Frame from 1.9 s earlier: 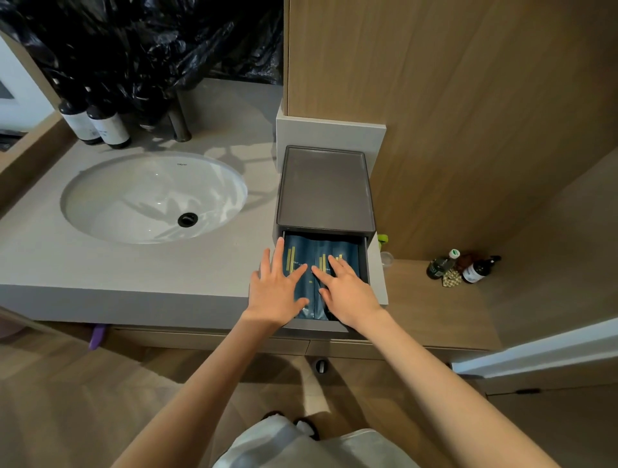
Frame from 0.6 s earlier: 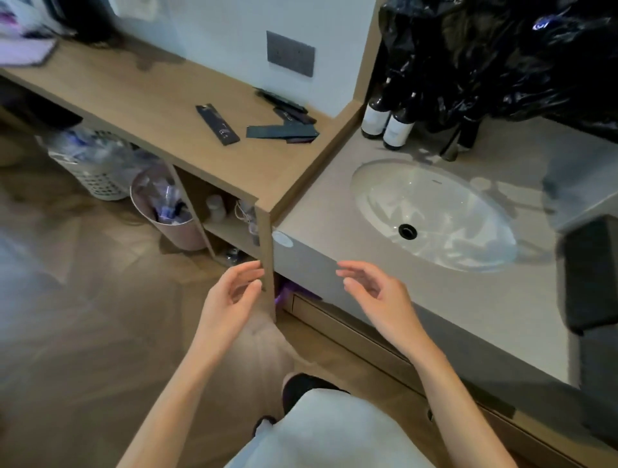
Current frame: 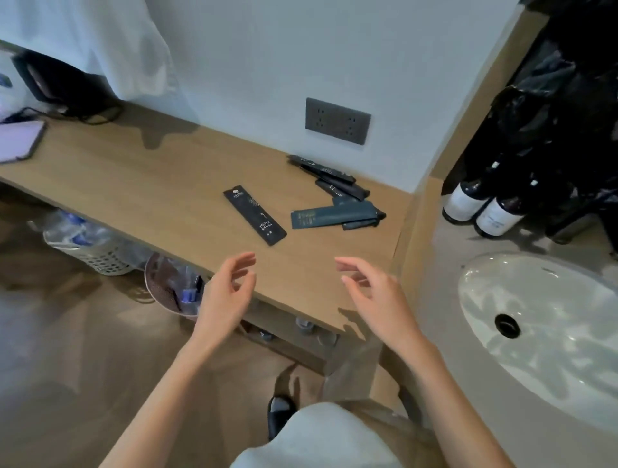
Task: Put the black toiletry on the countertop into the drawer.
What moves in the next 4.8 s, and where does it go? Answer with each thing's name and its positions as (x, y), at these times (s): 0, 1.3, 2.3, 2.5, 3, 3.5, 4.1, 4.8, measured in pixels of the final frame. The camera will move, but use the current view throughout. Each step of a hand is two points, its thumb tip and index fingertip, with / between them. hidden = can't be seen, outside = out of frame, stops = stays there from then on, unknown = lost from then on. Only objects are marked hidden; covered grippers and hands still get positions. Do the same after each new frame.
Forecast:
long blue toiletry packet: (333, 214) (357, 201) (368, 211) (367, 212) (363, 211) (370, 197) (349, 353) outside
small blue sachet: (357, 220) (357, 220) (349, 222) (348, 223) (348, 222) (352, 185) (334, 310) outside
black toothbrush packet: (255, 215) (265, 192) (319, 166) (318, 166) (311, 164) (285, 157) (244, 266) outside
black toothbrush packet: (323, 168) (323, 168) (326, 180) (329, 183) (328, 182) (297, 174) (261, 294) outside
left hand: (254, 270)/(256, 251) (264, 204)/(263, 194) (318, 180)/(326, 164) (315, 179)/(322, 163) (306, 171)/(314, 162) (303, 170)/(307, 168) (266, 294)/(274, 285) outside
right hand: (343, 276)/(335, 255) (338, 200)/(359, 193) (348, 217)/(371, 208) (346, 217)/(370, 207) (355, 212)/(361, 212) (359, 184)/(361, 182) (335, 326)/(344, 319) outside

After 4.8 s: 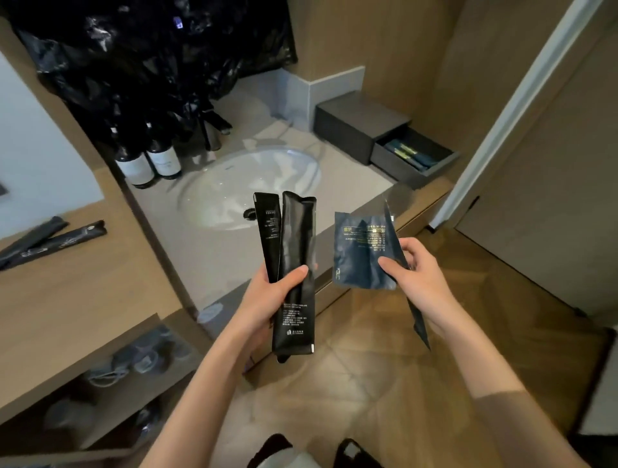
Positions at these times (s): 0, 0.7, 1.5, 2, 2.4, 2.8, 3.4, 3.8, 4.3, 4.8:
long blue toiletry packet: (404, 270) (481, 118) (404, 69) (421, 54) (477, 42) (486, 37) (469, 49) (458, 66) (476, 88) (457, 118)
small blue sachet: (364, 251) (435, 137) (366, 114) stops
black toothbrush packet: (271, 265) (365, 149) (355, 122) (365, 126) (390, 119) (403, 121) (382, 124) (380, 130) (378, 145) (393, 160)
black toothbrush packet: (295, 274) (384, 152) (369, 119) (377, 123) (404, 113) (420, 116) (396, 121) (393, 125) (391, 138) (407, 153)
left hand: (307, 269)/(303, 260) (391, 147)/(381, 147) (371, 115)/(361, 118) (377, 117)/(367, 123) (403, 110)/(401, 110) (420, 108)/(406, 114) (393, 121)/(392, 123) (390, 127)/(390, 126) (392, 131)/(379, 137) (404, 147)/(396, 150)
right hand: (380, 256)/(381, 246) (448, 137)/(448, 131) (374, 108)/(370, 104) (379, 92)/(368, 92) (414, 69)/(397, 79) (408, 74)/(402, 77) (405, 74)/(398, 52) (399, 103)/(396, 104) (447, 117)/(445, 118) (433, 145)/(423, 141)

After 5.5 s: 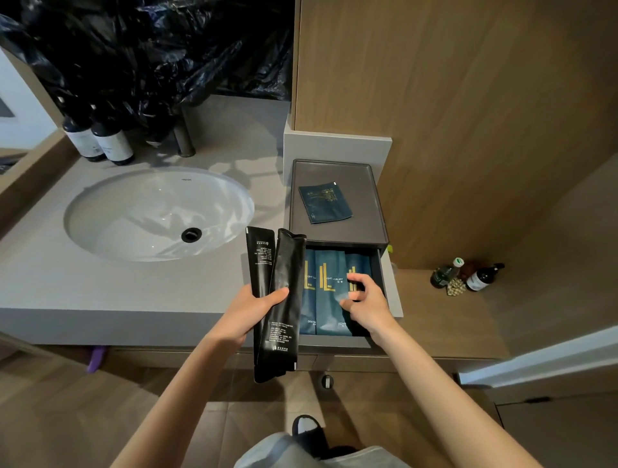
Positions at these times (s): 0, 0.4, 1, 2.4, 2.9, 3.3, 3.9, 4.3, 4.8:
small blue sachet: (324, 203) (324, 203) (324, 203) (355, 250) (355, 299) (354, 307) (357, 311) (359, 312) (365, 315)
black toothbrush packet: (261, 293) (260, 294) (257, 287) (253, 258) (255, 272) (260, 275) (266, 276) (284, 276) (271, 272)
black toothbrush packet: (283, 301) (284, 299) (281, 292) (276, 265) (279, 282) (283, 284) (292, 284) (310, 283) (360, 231)
left hand: (289, 290)/(288, 286) (287, 289)/(287, 286) (284, 283)/(283, 277) (280, 256)/(282, 249) (282, 270)/(283, 262) (285, 273)/(287, 266) (294, 274)/(293, 263) (312, 277)/(311, 268) (288, 240)/(297, 235)
right hand: (343, 302)/(346, 278) (332, 298)/(343, 264) (331, 261)/(324, 244) (363, 233)/(364, 230) (335, 286)/(340, 272) (338, 313)/(326, 276) (338, 305)/(334, 282) (322, 280)/(327, 277) (380, 237)/(376, 237)

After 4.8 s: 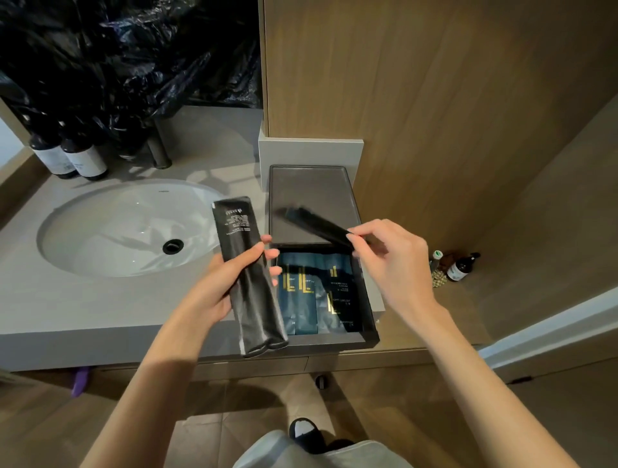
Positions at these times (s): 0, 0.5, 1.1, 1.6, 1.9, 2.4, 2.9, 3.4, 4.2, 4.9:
black toothbrush packet: (251, 277) (275, 291) (269, 285) (265, 275) (230, 280) (246, 300) (254, 312) (245, 316) (260, 305) (321, 280)
black toothbrush packet: (333, 232) (319, 262) (312, 271) (308, 283) (328, 284) (341, 308) (300, 292) (290, 296) (291, 294) (295, 286)
left hand: (266, 245)/(275, 240) (309, 283)/(306, 264) (303, 291)/(297, 273) (286, 293)/(271, 289) (255, 257)/(261, 255) (238, 255)/(245, 266) (247, 285)/(257, 285) (236, 293)/(247, 279) (251, 281)/(258, 268) (295, 256)/(271, 230)
right hand: (352, 236)/(349, 236) (342, 261)/(334, 258) (331, 248)/(338, 203) (327, 257)/(339, 254) (361, 271)/(367, 273) (369, 304)/(367, 314) (314, 299)/(314, 295) (300, 303)/(306, 278) (290, 319)/(285, 262) (347, 280)/(342, 281)

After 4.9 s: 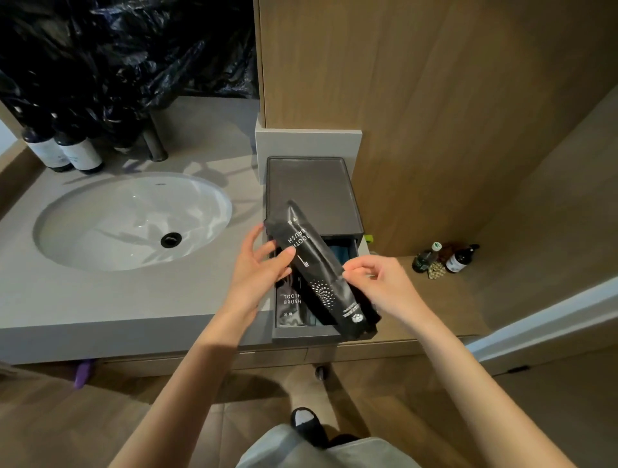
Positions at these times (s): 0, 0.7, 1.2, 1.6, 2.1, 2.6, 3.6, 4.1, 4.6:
black toothbrush packet: (319, 272) (318, 301) (310, 278) (353, 307) (325, 289) (317, 285) (315, 285) stops
left hand: (292, 248)/(268, 222) (300, 293)/(305, 288) (298, 295)/(299, 289) (286, 282)/(283, 256) (301, 282)/(297, 251) (301, 283)/(296, 251) (299, 283)/(294, 250) (295, 290)/(290, 252) (294, 292)/(290, 254)
right hand: (345, 272)/(340, 274) (342, 263)/(337, 257) (325, 275)/(332, 262) (357, 297)/(355, 279) (335, 281)/(329, 266) (330, 272)/(328, 255) (318, 268)/(323, 251) (306, 281)/(311, 243) (309, 312)/(301, 255)

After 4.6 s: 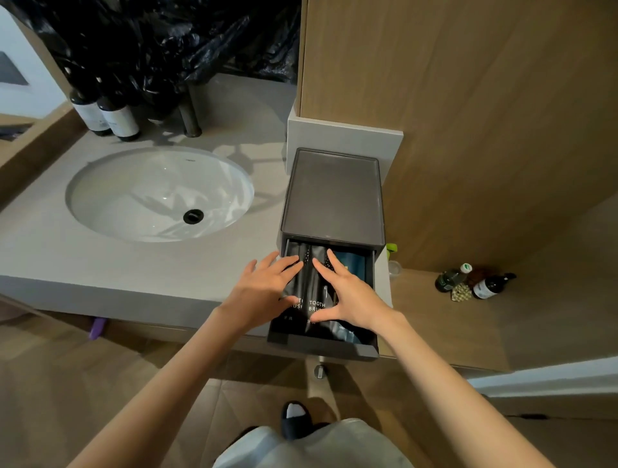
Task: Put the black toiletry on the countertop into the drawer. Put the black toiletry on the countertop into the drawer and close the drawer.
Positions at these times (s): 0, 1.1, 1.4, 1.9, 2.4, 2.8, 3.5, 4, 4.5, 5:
black toothbrush packet: hidden (15, 126) (15, 126) (15, 126) (15, 126) (19, 124) outside outside outside (67, 288)
black toothbrush packet: hidden (36, 139) (36, 139) (36, 139) (36, 139) (31, 141) outside outside outside outside
left hand: (298, 295)/(302, 255) outside outside outside outside outside/(8, 117) outside outside outside (19, 303)/(29, 303)
right hand: (310, 319)/(313, 257) outside outside outside (8, 144)/(29, 133) (32, 145)/(50, 137) outside outside outside outside

